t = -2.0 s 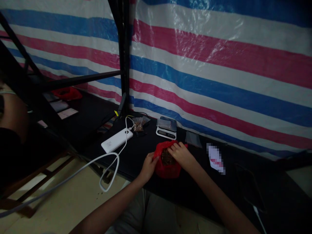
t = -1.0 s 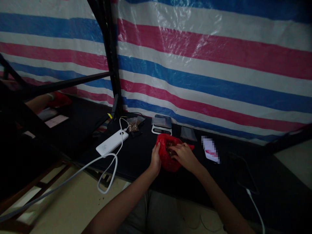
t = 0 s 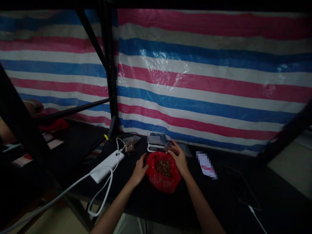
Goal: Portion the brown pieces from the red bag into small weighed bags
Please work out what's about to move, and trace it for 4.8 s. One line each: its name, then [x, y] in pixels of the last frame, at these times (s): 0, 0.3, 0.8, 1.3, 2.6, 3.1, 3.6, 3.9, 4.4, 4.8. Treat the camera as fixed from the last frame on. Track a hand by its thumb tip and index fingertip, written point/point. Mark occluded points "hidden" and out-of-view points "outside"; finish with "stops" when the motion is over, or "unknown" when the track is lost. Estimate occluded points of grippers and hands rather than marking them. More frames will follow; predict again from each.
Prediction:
small clear plastic scoop cup: [169, 147] [172, 142] [168, 150] [168, 150] [166, 150] [171, 147] [170, 147] [165, 165] [165, 163] [161, 167]
small clear zip bag: [156, 138] [156, 138] [157, 138] [159, 137] [159, 151] [159, 139] stops
left hand: [150, 163]/[148, 154] [151, 148]/[152, 142] [160, 143]/[160, 132] [161, 142]/[160, 136] [164, 155]/[164, 146] [163, 141]/[162, 133] [158, 141]/[156, 137] [145, 166]/[139, 171] [161, 176]/[151, 176] [153, 171]/[158, 170]
right hand: [170, 149]/[172, 141] [171, 145]/[172, 140] [168, 151]/[168, 145] [168, 152]/[168, 146] [169, 152]/[165, 148] [172, 150]/[173, 146] [170, 151]/[172, 143] [169, 166]/[163, 160] [170, 162]/[166, 163] [168, 168]/[162, 167]

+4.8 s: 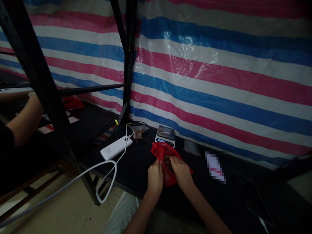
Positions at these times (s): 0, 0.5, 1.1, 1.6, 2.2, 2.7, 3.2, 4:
small clear plastic scoop cup: [168, 160] [168, 161] [174, 151] [179, 143] [185, 144] [179, 143] [177, 144] [173, 146]
small clear zip bag: [166, 133] [166, 133] [166, 133] [166, 133] [169, 131] [168, 143] [168, 146] [166, 147]
left hand: [161, 161]/[164, 161] [161, 157]/[164, 155] [169, 169]/[159, 165] [158, 137]/[158, 132] [168, 135]/[168, 131] [169, 149]/[171, 140] [170, 152]/[172, 143] [171, 153]/[172, 144]
right hand: [175, 162]/[169, 159] [170, 165]/[164, 158] [175, 153]/[176, 146] [177, 145]/[180, 140] [183, 146]/[187, 141] [178, 147]/[180, 140] [179, 147]/[179, 139] [179, 149]/[176, 141]

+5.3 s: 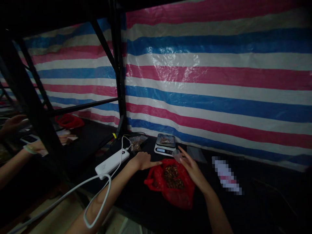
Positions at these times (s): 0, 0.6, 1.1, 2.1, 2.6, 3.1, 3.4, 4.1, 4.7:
red plastic bag of brown pieces: [173, 183] [172, 177] [169, 174] [161, 175] [167, 179] [171, 185] stops
small clear plastic scoop cup: [177, 155] [177, 164] [170, 166] [162, 172] [172, 158] [178, 147] [179, 148] [182, 148] [176, 150]
small clear zip bag: [166, 140] [166, 140] [166, 140] [166, 140] [166, 140] [166, 140] [167, 138] [166, 145] [164, 152]
left hand: [161, 163]/[150, 168] [159, 157]/[159, 158] [161, 157]/[160, 158] [153, 153]/[155, 155] [152, 163]/[153, 162] [159, 153]/[156, 143] [168, 143]/[168, 133] [169, 148]/[168, 141] [166, 159]/[170, 149]
right hand: [181, 158]/[180, 148] [181, 168]/[174, 159] [177, 166]/[170, 163] [163, 176]/[161, 167] [174, 162]/[173, 155] [178, 150]/[179, 146] [181, 150]/[180, 146] [183, 151]/[183, 146] [177, 154]/[179, 147]

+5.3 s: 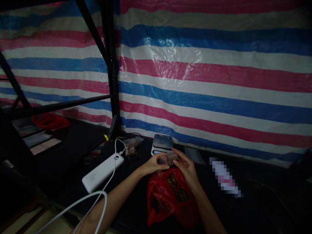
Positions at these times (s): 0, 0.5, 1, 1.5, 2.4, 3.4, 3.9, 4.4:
red plastic bag of brown pieces: [170, 196] [170, 196] [170, 196] [170, 196] [174, 198] [172, 187] stops
small clear plastic scoop cup: [172, 157] [172, 158] [184, 151] [185, 151] [182, 189] [176, 156] [182, 147] [181, 148]
small clear zip bag: [164, 160] [164, 160] [166, 135] [163, 140] [163, 140] [163, 140] [165, 140] [165, 144]
left hand: [169, 168]/[171, 156] [169, 169]/[171, 157] [170, 141]/[169, 133] [171, 157]/[170, 157] [171, 169]/[170, 172] [169, 160]/[167, 163] [167, 144]/[166, 138] unknown
right hand: [175, 161]/[174, 150] [175, 161]/[176, 150] [187, 154]/[189, 149] [188, 156]/[189, 147] [187, 196]/[182, 185] [178, 161]/[176, 151] [183, 149]/[183, 143] [182, 149]/[182, 143]

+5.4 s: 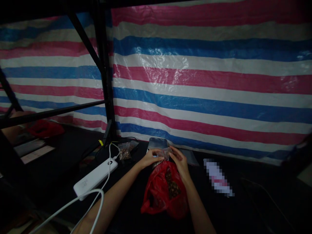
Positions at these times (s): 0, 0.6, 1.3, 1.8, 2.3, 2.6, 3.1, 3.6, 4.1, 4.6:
small clear plastic scoop cup: [167, 152] [178, 147] [181, 151] [176, 156] [174, 157] [174, 157] [173, 152] hidden hidden hidden
small clear zip bag: [159, 157] [159, 151] [157, 145] [157, 145] [157, 145] [157, 145] [157, 145] [154, 145] [151, 155] [147, 156]
left hand: [164, 158]/[166, 154] [162, 151]/[162, 147] [149, 142]/[148, 135] [139, 150]/[142, 149] [144, 153]/[147, 153] [145, 154]/[149, 153] [143, 152]/[147, 154] [146, 152]/[145, 145] [149, 151]/[149, 145] [145, 147]/[146, 147]
right hand: [171, 153]/[171, 147] [181, 150]/[183, 144] [180, 152]/[184, 146] [174, 158]/[175, 155] [173, 158]/[176, 152] [173, 159]/[175, 152] [171, 152]/[172, 146] [160, 144]/[160, 145] [156, 151]/[155, 150] [155, 151]/[156, 147]

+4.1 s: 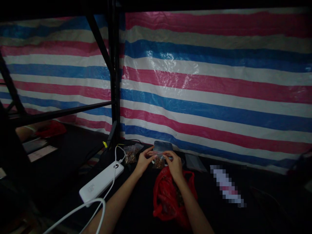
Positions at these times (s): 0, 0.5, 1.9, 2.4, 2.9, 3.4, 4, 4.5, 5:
small clear zip bag: [158, 160] [155, 161] [156, 165] [156, 167] [157, 166] [159, 162] [161, 162] [160, 163] [160, 165]
left hand: [157, 155]/[156, 149] [152, 151]/[153, 151] [155, 156]/[156, 157] [158, 159]/[159, 160] [159, 158]/[159, 159] [163, 162]/[162, 161] [162, 158]/[164, 157] [163, 161]/[164, 159] [163, 161]/[163, 161]
right hand: [164, 155]/[163, 155] [163, 155]/[163, 152] [161, 159]/[160, 158] [161, 160]/[160, 159] [162, 159]/[162, 161] [160, 159]/[159, 154] [162, 156]/[161, 149] [161, 158]/[160, 154] [162, 157]/[160, 155]

